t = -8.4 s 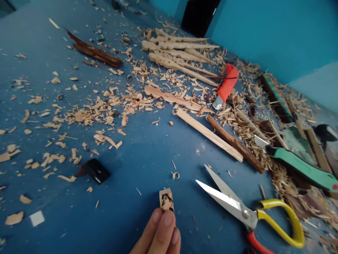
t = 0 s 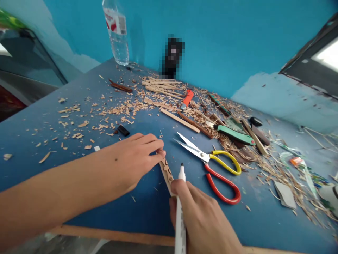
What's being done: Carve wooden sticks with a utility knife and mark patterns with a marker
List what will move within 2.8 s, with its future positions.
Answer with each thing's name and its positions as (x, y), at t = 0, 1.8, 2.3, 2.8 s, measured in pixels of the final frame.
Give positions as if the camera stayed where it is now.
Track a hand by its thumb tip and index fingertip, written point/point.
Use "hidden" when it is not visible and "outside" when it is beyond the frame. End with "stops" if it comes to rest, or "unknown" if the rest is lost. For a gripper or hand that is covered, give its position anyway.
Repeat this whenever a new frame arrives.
carved wooden stick stacked on a flat wood strip: (168, 176) (175, 155) (166, 149) (164, 148)
white whiteboard marker: (181, 219) hidden (179, 165) hidden
left hand: (143, 164)/(163, 163) (159, 144)/(159, 147) (160, 146)/(162, 142) (160, 147)/(162, 142)

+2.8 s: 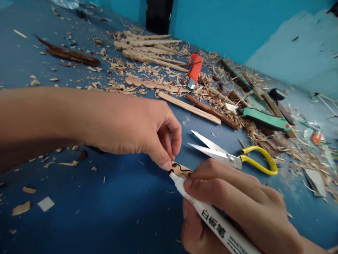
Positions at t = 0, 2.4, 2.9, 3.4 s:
carved wooden stick stacked on a flat wood strip: (182, 171) (213, 191) (213, 190) (200, 181)
left hand: (173, 168)/(175, 159) (169, 167)/(177, 170) (167, 166)/(176, 169) (167, 163)/(176, 168)

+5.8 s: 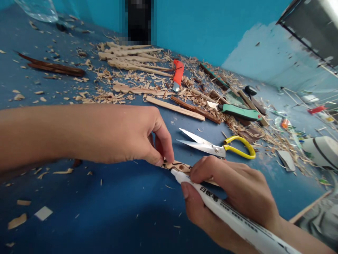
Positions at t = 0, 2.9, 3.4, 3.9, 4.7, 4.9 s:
carved wooden stick stacked on a flat wood strip: (184, 169) hidden hidden (206, 180) (189, 171) (185, 169)
white whiteboard marker: (230, 214) hidden hidden (254, 164) (258, 188) (257, 185)

